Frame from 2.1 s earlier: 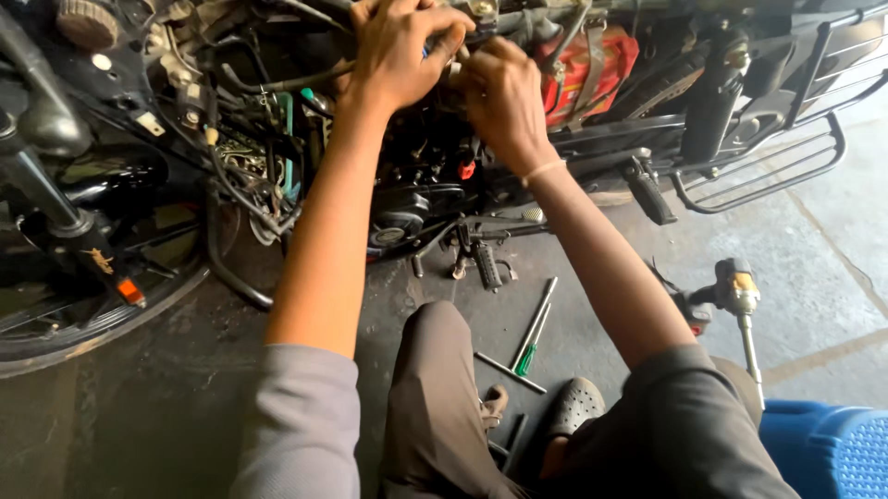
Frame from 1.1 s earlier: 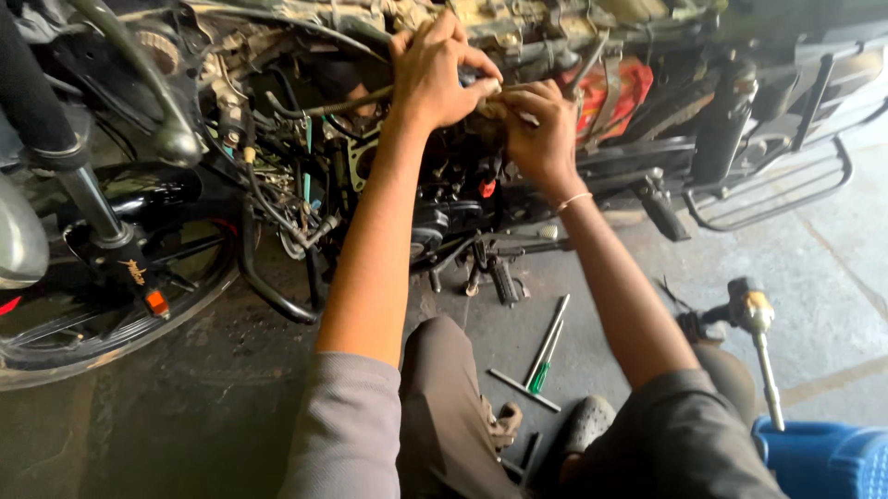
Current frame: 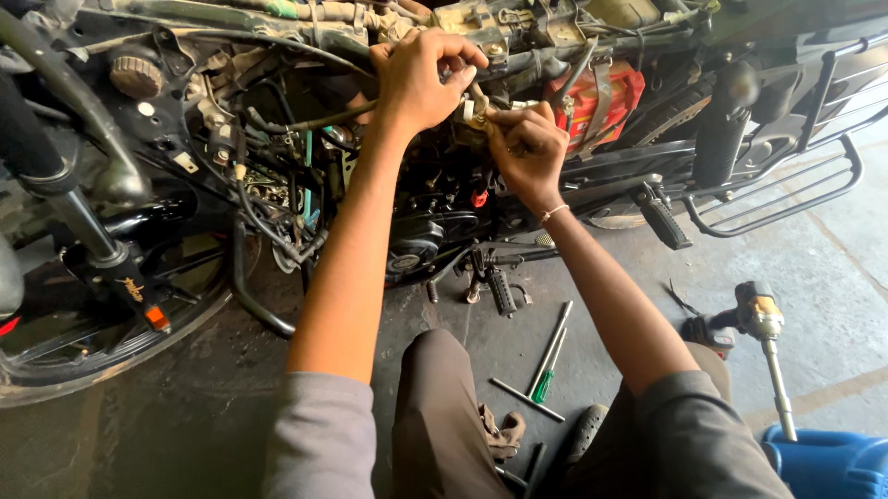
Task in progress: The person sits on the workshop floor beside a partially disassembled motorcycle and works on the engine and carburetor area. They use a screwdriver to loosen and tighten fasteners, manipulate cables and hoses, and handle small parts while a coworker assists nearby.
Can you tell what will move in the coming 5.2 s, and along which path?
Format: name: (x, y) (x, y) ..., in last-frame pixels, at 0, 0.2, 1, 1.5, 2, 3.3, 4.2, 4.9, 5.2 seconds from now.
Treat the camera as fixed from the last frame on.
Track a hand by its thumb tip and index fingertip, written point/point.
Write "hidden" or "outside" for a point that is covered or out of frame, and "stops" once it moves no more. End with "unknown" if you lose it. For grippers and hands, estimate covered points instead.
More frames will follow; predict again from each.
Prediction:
metal carburetor: (472, 119) (476, 128) (472, 128) (470, 122) (467, 129) (466, 125) (493, 131) (505, 139) (494, 133)
left hand: (473, 72)/(479, 68) (491, 99)/(489, 96) (492, 103)/(480, 92) (489, 87)/(489, 41) (487, 100)/(473, 65) (489, 38)/(472, 41) (495, 135)/(485, 108) (494, 139)/(485, 120) (493, 120)/(483, 120)
right hand: (489, 125)/(510, 146) (487, 125)/(510, 148) (482, 130)/(508, 159) (481, 133)/(505, 159) (482, 151)/(485, 161) (483, 126)/(506, 138) (535, 148)/(539, 143) (536, 131)/(537, 119) (511, 147)/(518, 132)

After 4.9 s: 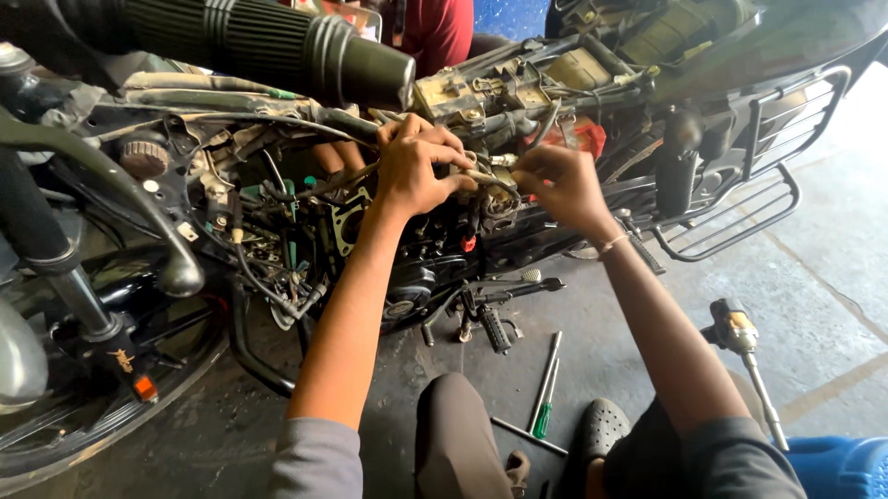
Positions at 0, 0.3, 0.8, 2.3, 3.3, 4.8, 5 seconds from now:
green-handled screwdriver: (548, 403) (548, 403) (548, 403) (548, 403) (499, 298) (470, 246) (456, 256)
metal carburetor: (486, 183) (477, 179) (466, 168) hidden (453, 175) stops
left hand: (477, 185)/(467, 169) (474, 168)/(465, 169) (477, 199)/(464, 198) (289, 314)/(275, 292) (317, 292)/(294, 274) stops
right hand: (514, 175)/(514, 165) (492, 191)/(497, 177) (492, 184)/(491, 171) (603, 330)/(607, 343) (502, 320)/(514, 299) (487, 241)/(485, 248) (456, 272)/(453, 276)

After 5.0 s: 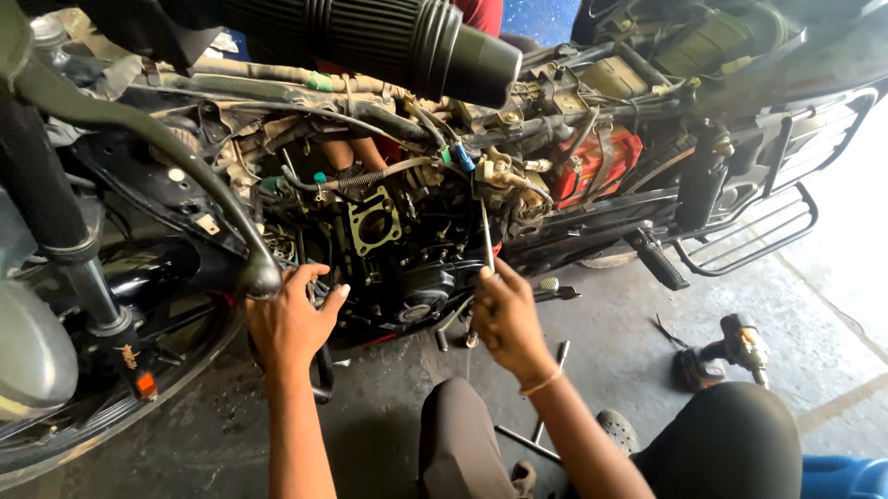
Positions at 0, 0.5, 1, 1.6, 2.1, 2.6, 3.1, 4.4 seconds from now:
green-handled screwdriver: (490, 258) (499, 268) (514, 267) (506, 268) (517, 266) (511, 268) (514, 262) (506, 262)
right hand: (485, 274)/(481, 278) (492, 294)/(499, 272) (509, 285)/(499, 271) (497, 282)/(488, 257) (513, 270)/(503, 268) (512, 278)/(496, 263) (513, 275)/(497, 258) (498, 274)/(488, 257)

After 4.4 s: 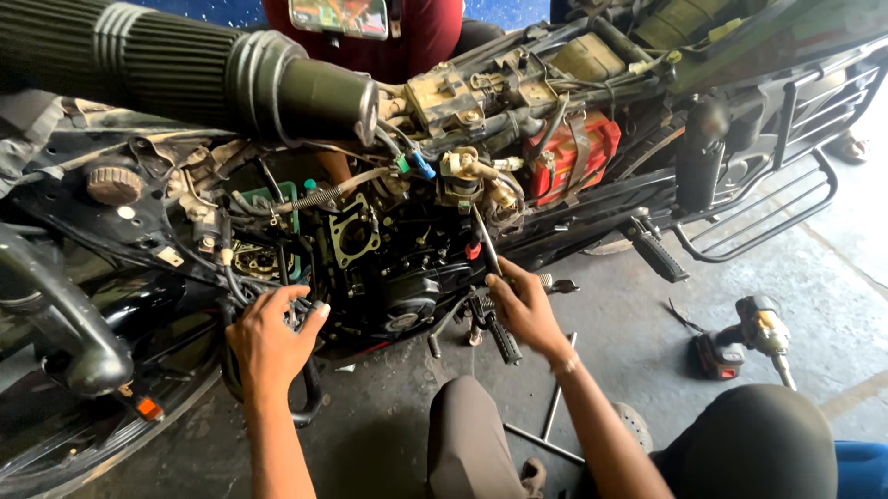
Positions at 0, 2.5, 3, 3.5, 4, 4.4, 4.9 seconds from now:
green-handled screwdriver: (494, 263) (512, 251) (511, 247) (510, 243) (501, 243) (488, 249) (497, 254)
right hand: (488, 276)/(478, 258) (503, 269)/(495, 251) (508, 269)/(506, 267) (511, 262)/(514, 245) (502, 259)/(503, 244) (489, 263)/(487, 247) (509, 280)/(505, 265)

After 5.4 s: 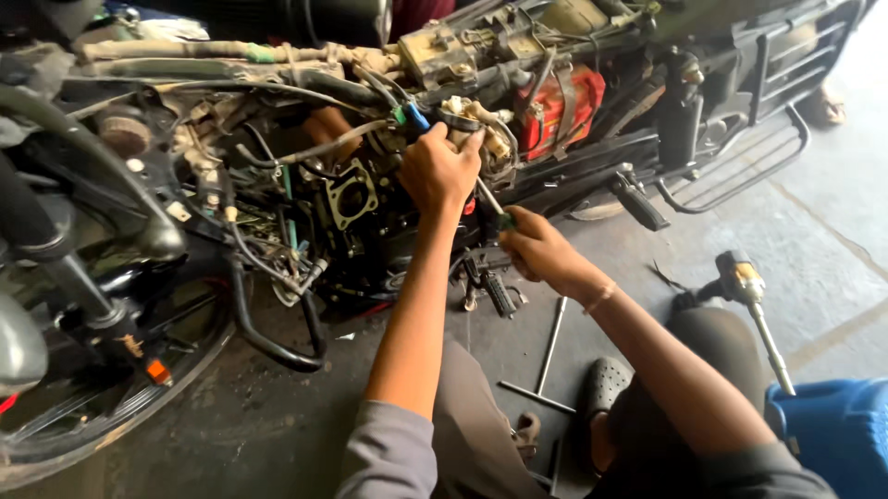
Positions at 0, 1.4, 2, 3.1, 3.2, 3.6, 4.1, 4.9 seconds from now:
green-handled screwdriver: (498, 209) (549, 172) (489, 107) (505, 104) (503, 110) (515, 96) (511, 103) (486, 98)
metal carburetor: (461, 130) (464, 112) (464, 130) (461, 123) (463, 124) (472, 125) (470, 122) (458, 122)
left hand: (483, 131)/(454, 146) (477, 128)/(441, 82) (484, 147)/(447, 100) (484, 117)/(457, 97) (487, 122)/(457, 95) (480, 109)/(460, 54) (485, 141)/(474, 50) (478, 122)/(449, 78)
right hand: (499, 238)/(492, 227) (556, 207)/(553, 186) (486, 135)/(493, 118) (488, 132)/(501, 131) (490, 136)/(499, 131) (497, 119)/(510, 121) (493, 127)/(505, 124) (491, 124)/(499, 110)

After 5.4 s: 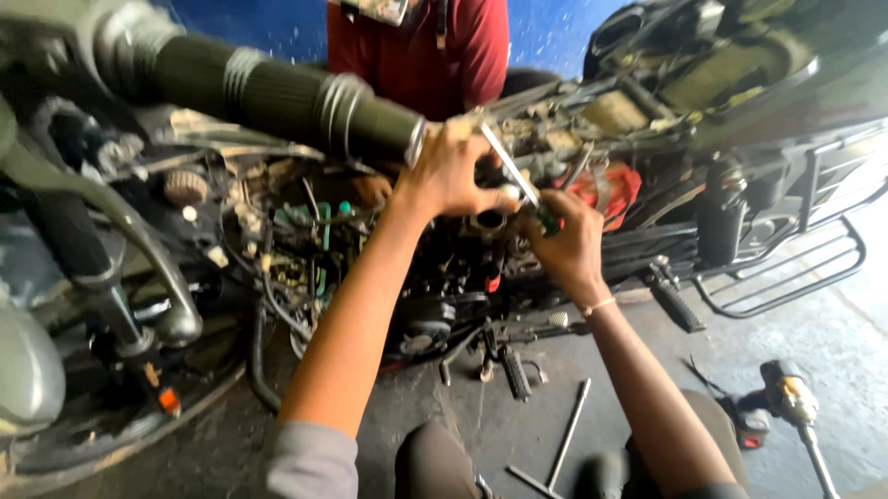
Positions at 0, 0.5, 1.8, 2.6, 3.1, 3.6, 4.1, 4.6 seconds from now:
green-handled screwdriver: (530, 194) (597, 201) (610, 259) (604, 255) (608, 253) (589, 245) (562, 255) (565, 278)
metal carburetor: (493, 201) (492, 212) (488, 215) stops
left hand: (515, 207)/(492, 160) (485, 179)/(487, 178) (520, 193)/(501, 186) (510, 164)/(507, 154) (499, 231)/(497, 178) (489, 219)/(488, 192) (485, 250)/(488, 193) (470, 217)/(492, 186)
right hand: (524, 219)/(538, 197) (575, 216)/(581, 217) (597, 288)/(601, 278) (590, 281)/(592, 274) (594, 277)/(597, 267) (576, 271)/(580, 260) (554, 278)/(564, 270) (569, 295)/(575, 281)

